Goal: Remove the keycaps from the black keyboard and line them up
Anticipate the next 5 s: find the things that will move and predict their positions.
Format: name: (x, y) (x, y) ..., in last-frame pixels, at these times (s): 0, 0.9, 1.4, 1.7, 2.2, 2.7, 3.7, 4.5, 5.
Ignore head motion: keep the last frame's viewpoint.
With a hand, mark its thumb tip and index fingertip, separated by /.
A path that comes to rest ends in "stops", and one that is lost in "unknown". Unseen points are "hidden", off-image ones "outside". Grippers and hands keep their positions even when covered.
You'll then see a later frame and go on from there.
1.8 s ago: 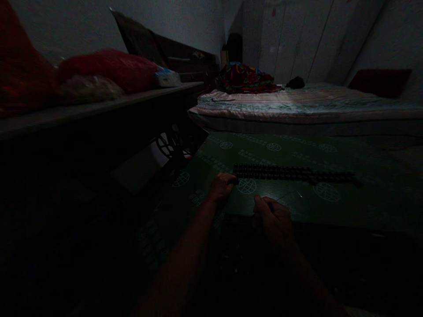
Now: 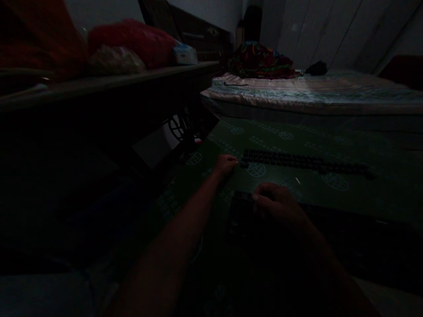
thin metal keycap prying tool: hidden (267, 194) (261, 196) (253, 193) (247, 190) (249, 190) hidden hidden hidden
left hand: (238, 162)/(240, 162) (243, 221)/(252, 209) (245, 222)/(248, 216) (243, 218)/(248, 208) (241, 217)/(246, 210) (239, 209)/(247, 199) (241, 208)/(245, 205) (236, 195)/(234, 195) unknown
right hand: (253, 197)/(255, 203) (244, 205)/(250, 214) (237, 210)/(245, 214) (233, 208)/(241, 212) (233, 201)/(240, 206) (233, 196)/(237, 200) (243, 185)/(240, 197) (240, 188)/(237, 195) (232, 187)/(237, 189)

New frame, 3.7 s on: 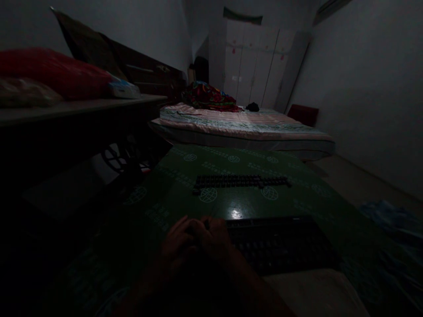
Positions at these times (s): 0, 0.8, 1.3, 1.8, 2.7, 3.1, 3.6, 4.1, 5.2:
left hand: (194, 248)/(199, 243) (186, 235)/(185, 236) unknown
right hand: (192, 223)/(190, 236) (188, 226)/(187, 235) (180, 228)/(187, 228) (176, 248)/(169, 233) (209, 198)/(207, 196) (207, 198)/(206, 196) (205, 198)/(204, 195) (205, 199)/(204, 195) (225, 196)/(221, 206)

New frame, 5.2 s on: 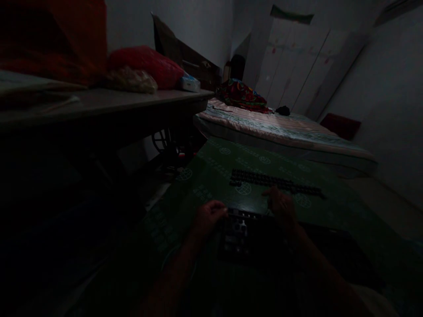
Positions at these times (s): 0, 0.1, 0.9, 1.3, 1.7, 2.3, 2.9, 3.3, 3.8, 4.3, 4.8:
left hand: (227, 210)/(226, 210) (231, 214)/(229, 213) (243, 237)/(250, 228) (240, 230)/(247, 217) (237, 229)/(244, 217) (236, 225)/(242, 211) (235, 228)/(244, 216) (236, 226)/(244, 218) (231, 223)/(240, 212) (242, 219)/(239, 219) (235, 215)/(231, 213)
right hand: (271, 187)/(260, 196) (272, 197)/(262, 208) (249, 225)/(249, 228) (238, 224)/(234, 224) (237, 222)/(235, 217) (238, 218)/(236, 219) (244, 215)/(236, 211) (245, 210)/(240, 214) (247, 217)/(242, 213) (261, 224)/(248, 223) (240, 223)/(230, 217)

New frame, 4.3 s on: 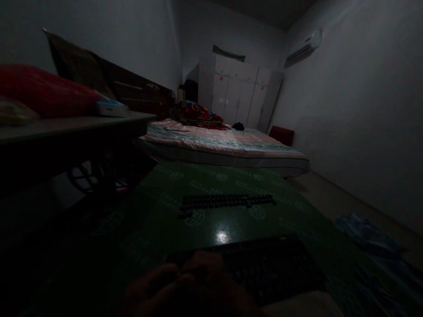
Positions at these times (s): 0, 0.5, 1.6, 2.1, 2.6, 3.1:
left hand: (181, 280)/(182, 277) (168, 281)/(166, 276) (159, 268)/(161, 270) stops
right hand: (191, 290)/(183, 288) (172, 294)/(160, 287) (204, 220)/(201, 219) (201, 219)/(199, 218) stops

